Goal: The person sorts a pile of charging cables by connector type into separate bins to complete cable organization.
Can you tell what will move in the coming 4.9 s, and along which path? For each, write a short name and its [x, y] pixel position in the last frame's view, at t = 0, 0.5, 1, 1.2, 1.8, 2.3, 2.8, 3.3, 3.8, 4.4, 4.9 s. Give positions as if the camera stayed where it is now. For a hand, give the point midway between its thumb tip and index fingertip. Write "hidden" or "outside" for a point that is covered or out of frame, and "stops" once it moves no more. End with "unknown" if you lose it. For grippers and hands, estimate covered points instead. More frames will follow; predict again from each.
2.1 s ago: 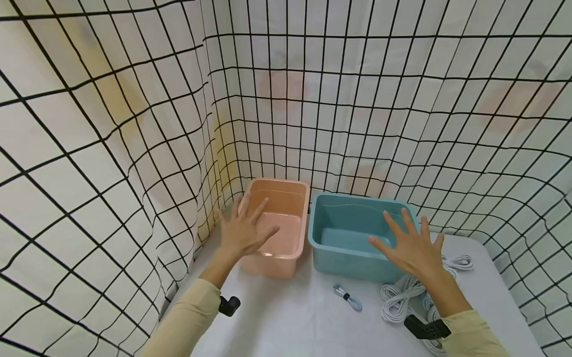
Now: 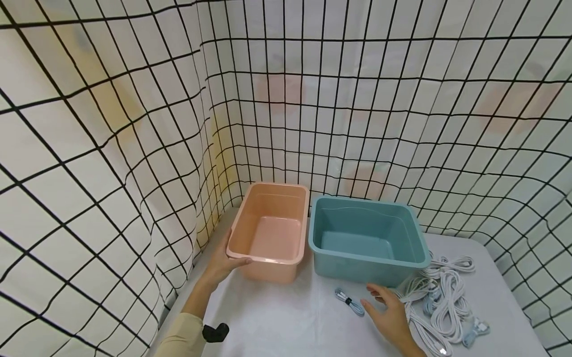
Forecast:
light blue cable with black strap: [349, 301] [349, 301] [351, 302] [352, 303] [358, 299] [364, 293] [366, 283] [364, 256] [350, 232] [332, 206] [323, 202]
right hand: [367, 291] [357, 303] [357, 307] [357, 306] [363, 301] [370, 295] [373, 285] [370, 259] [358, 235] [340, 209] [330, 205]

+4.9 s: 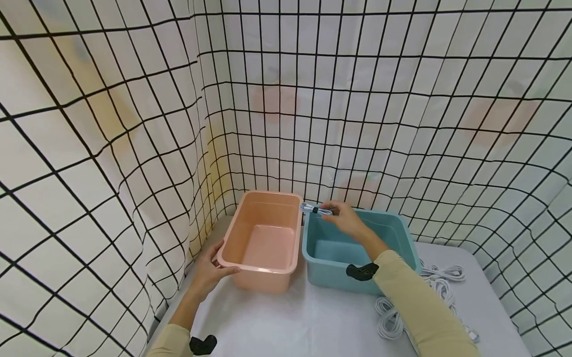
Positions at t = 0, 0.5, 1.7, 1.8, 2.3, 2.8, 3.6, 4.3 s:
light blue cable with black strap: [317, 210] [305, 206] [283, 239] stops
right hand: [324, 213] [312, 207] [300, 200] [301, 200] [311, 202] [325, 209] [358, 230] [396, 254]

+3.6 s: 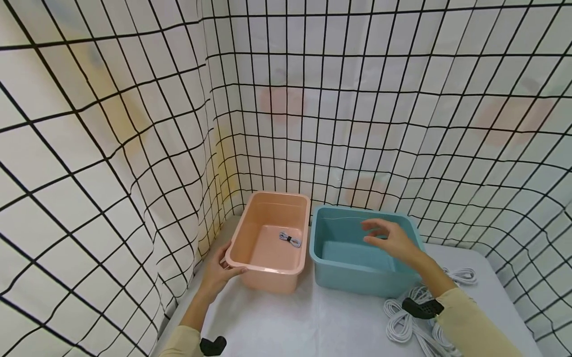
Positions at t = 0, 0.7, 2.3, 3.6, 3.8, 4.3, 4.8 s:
light blue bundled cable: hidden hidden hidden [480, 339] [480, 331] [476, 310] [467, 283]
right hand: [366, 231] [405, 255] unknown

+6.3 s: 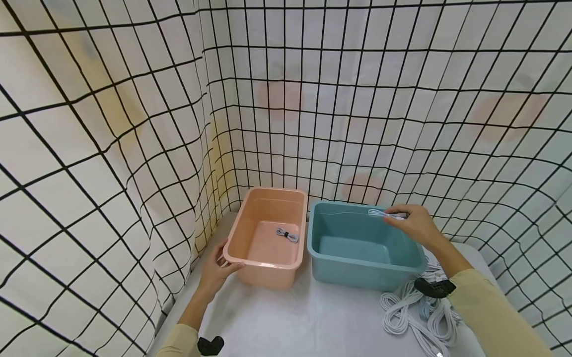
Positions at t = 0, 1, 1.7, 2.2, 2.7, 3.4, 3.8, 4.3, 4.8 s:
light blue bundled cable: [387, 214] [325, 191] [286, 184] [277, 223] stops
right hand: [387, 216] [325, 193] [289, 182] [291, 183] [297, 186] [313, 189] [326, 192] [345, 205] [365, 216]

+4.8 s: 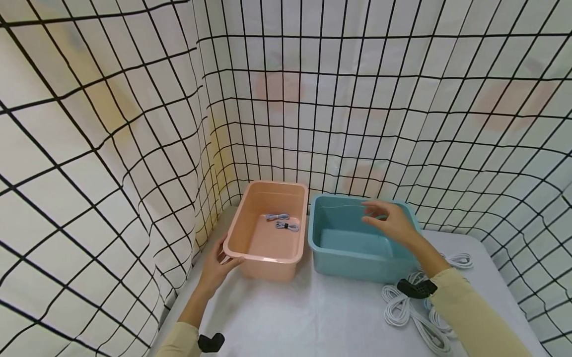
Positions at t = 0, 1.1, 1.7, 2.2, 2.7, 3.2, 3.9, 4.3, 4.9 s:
light blue bundled cable: hidden [429, 299] [429, 299] [429, 299] [429, 299] [434, 296] [446, 295] [458, 293] [468, 267]
right hand: [365, 211] [425, 238] [438, 270] [434, 300] [428, 301] [434, 297] [461, 298] [475, 296] [480, 272]

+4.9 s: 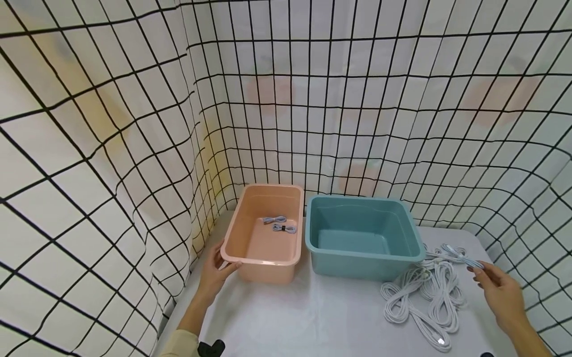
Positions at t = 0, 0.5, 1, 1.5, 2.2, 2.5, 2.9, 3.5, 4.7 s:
light blue bundled cable: [464, 260] [438, 230] [401, 206] [368, 198] [333, 186] [315, 187] [297, 190] [275, 225] [275, 225]
left hand: [237, 250] [237, 251] [238, 250] [237, 251] [237, 250] [237, 250] [237, 250] [237, 250] [245, 231]
right hand: [475, 264] [452, 235] [417, 210] [382, 200] [349, 186] [331, 185] [313, 187] [307, 182] [323, 188]

